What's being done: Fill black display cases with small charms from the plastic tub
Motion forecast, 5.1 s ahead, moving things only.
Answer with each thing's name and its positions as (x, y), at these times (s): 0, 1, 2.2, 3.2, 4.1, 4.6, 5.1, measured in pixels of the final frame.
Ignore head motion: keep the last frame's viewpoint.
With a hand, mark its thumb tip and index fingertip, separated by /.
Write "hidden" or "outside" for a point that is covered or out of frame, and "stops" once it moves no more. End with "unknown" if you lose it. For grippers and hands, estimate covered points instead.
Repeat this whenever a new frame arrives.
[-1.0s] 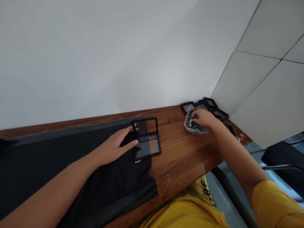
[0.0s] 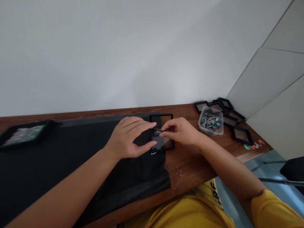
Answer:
left hand: (155, 137)/(157, 125) (159, 135)/(159, 136) (154, 131)/(154, 130) (143, 136)/(142, 133) (154, 138)/(152, 139) (155, 137)/(157, 133) (156, 138)/(158, 133)
right hand: (158, 136)/(161, 135) (160, 142)/(161, 140) (168, 130)/(168, 130) (170, 132)/(169, 129) (163, 138)/(161, 135) (165, 137)/(162, 136) (165, 138)/(160, 134)

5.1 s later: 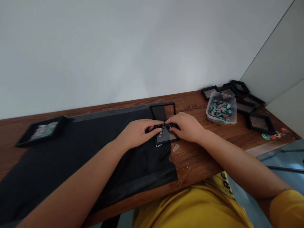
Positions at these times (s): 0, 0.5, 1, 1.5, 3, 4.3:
left hand: (161, 128)/(163, 124) (160, 128)/(162, 124) (162, 129)/(161, 125) (162, 134)/(162, 125) (162, 130)/(155, 131) (162, 134)/(161, 128)

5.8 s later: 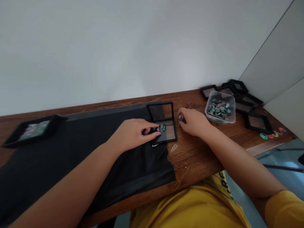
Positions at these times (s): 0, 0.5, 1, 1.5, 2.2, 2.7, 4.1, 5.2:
pink and white charm: (180, 118) (180, 118) hidden hidden hidden hidden (170, 126) (170, 126)
right hand: (182, 121)/(179, 116) (180, 122)/(180, 117) (180, 123)/(180, 120) (174, 123)/(174, 123) (173, 125)/(171, 126) (172, 133)/(170, 133) (175, 123)/(170, 117) (181, 118)/(181, 118)

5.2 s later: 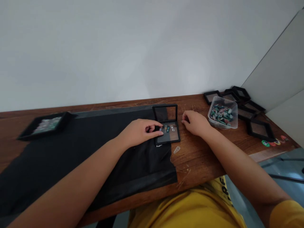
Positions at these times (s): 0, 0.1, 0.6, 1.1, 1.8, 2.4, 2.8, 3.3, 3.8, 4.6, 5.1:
gray white-tipped charm: hidden (182, 120) (179, 120) (174, 120) (169, 135) (168, 134) (158, 126) (161, 129) stops
left hand: (163, 132)/(161, 127) (163, 132)/(161, 128) (163, 132)/(161, 127) (163, 132)/(160, 126) (172, 140)/(172, 126) (173, 137)/(171, 130) (162, 130)/(160, 123) (164, 133)/(163, 128) (167, 134)/(165, 128) (164, 133)/(162, 126) (161, 132)/(158, 126)
right hand: (184, 121)/(184, 122) (184, 121)/(184, 121) (183, 120)/(183, 122) (175, 119)/(177, 120) (168, 133)/(169, 132) (167, 133)/(168, 133) (170, 128)/(173, 127) (173, 129)/(172, 126) (173, 129)/(172, 126) (175, 142)/(176, 138) (178, 152)/(175, 149)

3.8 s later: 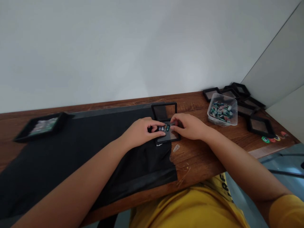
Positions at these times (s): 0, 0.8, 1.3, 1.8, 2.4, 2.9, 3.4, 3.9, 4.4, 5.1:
translucent pale charm: (176, 148) (176, 148) (175, 148) (172, 142) (167, 131) (165, 130) (165, 128) (165, 128) (168, 132) (168, 133)
left hand: (166, 132)/(165, 127) (163, 131)/(161, 124) (160, 130)/(157, 125) (161, 127)/(157, 127) (167, 132)/(168, 128) (164, 129)/(163, 132) (164, 128)/(163, 130) (163, 128)/(164, 131) (169, 135)/(167, 134) (170, 137)/(172, 126)
right hand: (172, 127)/(172, 124) (174, 140)/(175, 137) (177, 150)/(174, 147) (169, 140)/(172, 140) (166, 137)/(168, 134) (165, 134)/(170, 132) (163, 133)/(168, 130) (164, 131)/(169, 130) (166, 128)/(170, 129) (165, 134)/(171, 130)

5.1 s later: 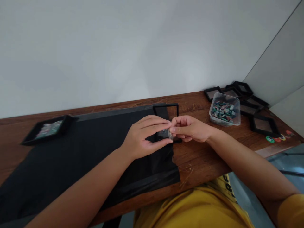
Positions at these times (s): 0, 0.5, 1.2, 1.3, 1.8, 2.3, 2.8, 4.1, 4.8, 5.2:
translucent pale charm: (170, 134) (167, 132) (166, 131) (165, 132) (160, 135) (160, 136) stops
left hand: (172, 138)/(174, 127) (170, 134)/(170, 128) (168, 134)/(169, 126) (167, 136)/(168, 129) (160, 140)/(161, 134) (161, 141)/(161, 134) (164, 143)/(163, 135) (146, 136)/(147, 128) (149, 134)/(149, 129) (151, 126)/(147, 127)
right hand: (167, 135)/(173, 131) (166, 136)/(168, 129) (167, 126)/(171, 119) (170, 119)/(174, 115) (171, 116)/(175, 116) (172, 117)/(175, 117) (176, 129)/(173, 123) (174, 128)/(170, 118) (171, 131)/(165, 120) (171, 128)/(167, 119)

